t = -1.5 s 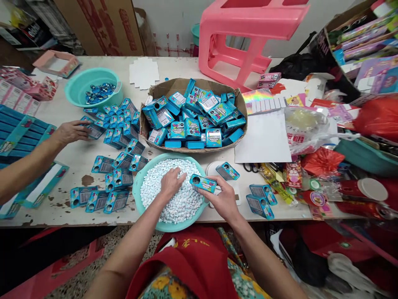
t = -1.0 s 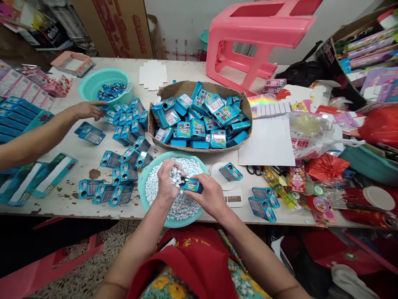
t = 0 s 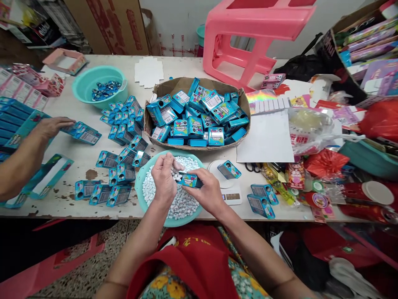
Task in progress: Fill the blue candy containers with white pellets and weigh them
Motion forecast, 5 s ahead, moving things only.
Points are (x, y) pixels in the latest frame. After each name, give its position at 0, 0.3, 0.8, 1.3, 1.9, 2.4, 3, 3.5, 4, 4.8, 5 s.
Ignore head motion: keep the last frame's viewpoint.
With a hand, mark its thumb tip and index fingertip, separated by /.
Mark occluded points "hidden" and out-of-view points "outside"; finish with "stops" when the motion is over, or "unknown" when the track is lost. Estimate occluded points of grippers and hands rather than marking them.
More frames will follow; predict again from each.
blue candy container: (189, 180) (188, 179) (189, 179) (224, 187) (260, 201) (277, 206) (276, 204) (278, 207) (270, 202) (236, 176) (236, 176)
blue candy container: (229, 170) (229, 170) (229, 170) (229, 170) (229, 170) (229, 170) (229, 170) (229, 170) (222, 164) (135, 154) (103, 151)
left hand: (172, 154)/(175, 162) (173, 153)/(176, 161) (176, 152)/(178, 159) (185, 175)/(184, 174) (215, 167)/(213, 167) (235, 164)/(238, 165) (238, 165)/(240, 165) (228, 161)/(224, 164) (220, 165)/(218, 165) unknown
right hand: (184, 185)/(186, 174) (183, 184)/(186, 172) (184, 184)/(187, 171) (221, 193)/(225, 181) (260, 205)/(262, 195) (277, 209)/(278, 201) (276, 208)/(278, 200) (278, 211)/(281, 201) (265, 203)/(270, 195) (252, 188)/(252, 184) (249, 188)/(252, 182)

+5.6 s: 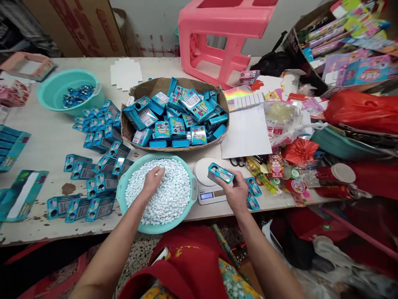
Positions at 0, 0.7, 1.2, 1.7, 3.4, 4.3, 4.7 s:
blue candy container: (221, 174) (169, 181) (210, 174) (212, 170) stops
blue candy container: hidden hidden hidden (176, 127) (163, 190) (161, 185) (162, 181)
left hand: (165, 169)/(162, 175) (144, 154)/(148, 167) (154, 158)/(154, 158) (176, 134)/(174, 119) (139, 167)/(143, 173) (138, 158)/(140, 166) (140, 158)/(143, 164)
right hand: (217, 178)/(223, 170) (164, 187)/(166, 174) (209, 178)/(214, 169) (225, 175)/(234, 166) (159, 197)/(162, 185) (156, 190)/(158, 179) (156, 187)/(158, 176)

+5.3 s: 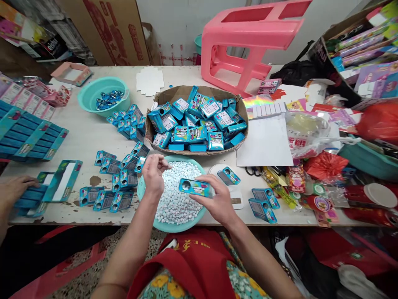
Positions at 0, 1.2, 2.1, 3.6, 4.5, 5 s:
blue candy container: (228, 176) (228, 176) (228, 176) (228, 176) (213, 178) (202, 190)
blue candy container: (194, 188) (184, 185) (186, 183) (245, 198) (234, 176) (232, 177)
left hand: (163, 158)/(167, 160) (168, 167)/(168, 169) (167, 160)/(171, 170) (190, 178)/(188, 179) (221, 184)/(217, 173) (179, 169)/(187, 175)
right hand: (190, 192)/(194, 180) (180, 192)/(182, 182) (180, 190)/(183, 179) (247, 204)/(254, 193) (230, 187)/(238, 173) (203, 199)/(206, 189)

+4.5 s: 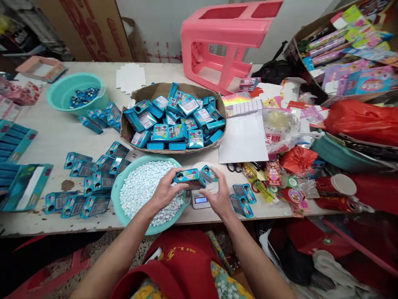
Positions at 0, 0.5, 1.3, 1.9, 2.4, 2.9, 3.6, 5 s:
blue candy container: (187, 177) (178, 189) (174, 177) (122, 148) (98, 151) (94, 152) stops
blue candy container: (209, 174) (206, 175) (206, 175) (206, 175) (206, 175) (196, 175) (159, 186) (104, 145)
left hand: (188, 183)/(186, 172) (149, 170)/(157, 176) (136, 172)/(142, 174) (109, 157)/(103, 157) (98, 150)/(90, 153) (162, 177)/(160, 177) (126, 161)/(130, 175) (148, 163)/(149, 169)
right hand: (200, 186)/(208, 171) (169, 200)/(175, 189) (166, 189)/(172, 178) (174, 162)/(186, 147) (213, 180)/(223, 171) (192, 179)/(199, 171) (149, 195)/(151, 183) (230, 191)/(231, 187)

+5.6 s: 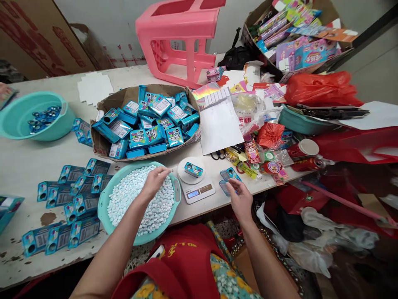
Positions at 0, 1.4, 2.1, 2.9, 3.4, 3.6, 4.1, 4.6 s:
blue candy container: (229, 187) (191, 170) (145, 187) (159, 186) (144, 192) (147, 191) (194, 169) (192, 168)
left hand: (169, 170)/(169, 173) (84, 165)/(87, 173) (106, 169)/(118, 173) (131, 176)/(131, 185) (96, 175)/(107, 186) (90, 173)/(103, 184) (149, 179)/(148, 181) (142, 176)/(141, 181)
right hand: (228, 184)/(229, 180) (192, 177)/(202, 166) (134, 194)/(136, 182) (147, 193)/(150, 182) (130, 200)/(132, 189) (133, 201)/(135, 188) (190, 171)/(194, 163) (229, 176)/(236, 174)

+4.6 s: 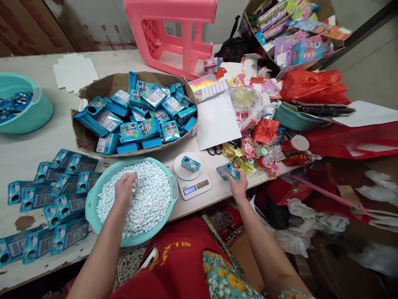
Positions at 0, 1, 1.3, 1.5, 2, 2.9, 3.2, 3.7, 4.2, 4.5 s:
blue candy container: (229, 172) (145, 191) (157, 190) (184, 189) (226, 186) (237, 180) (239, 182) stops
left hand: (136, 174)/(136, 179) (89, 174)/(102, 184) (117, 172)/(119, 181) (130, 178)/(128, 182) (185, 160)/(183, 164) (162, 158)/(162, 160) (176, 165)/(172, 167) (193, 160)/(190, 161) (194, 162)/(189, 159) (169, 157)/(166, 165)
right hand: (228, 172)/(235, 170) (131, 202)/(135, 188) (146, 202)/(151, 187) (177, 199)/(182, 185) (225, 187)/(230, 180) (238, 180)/(243, 174) (241, 183)/(246, 177) (242, 188)/(247, 182) stops

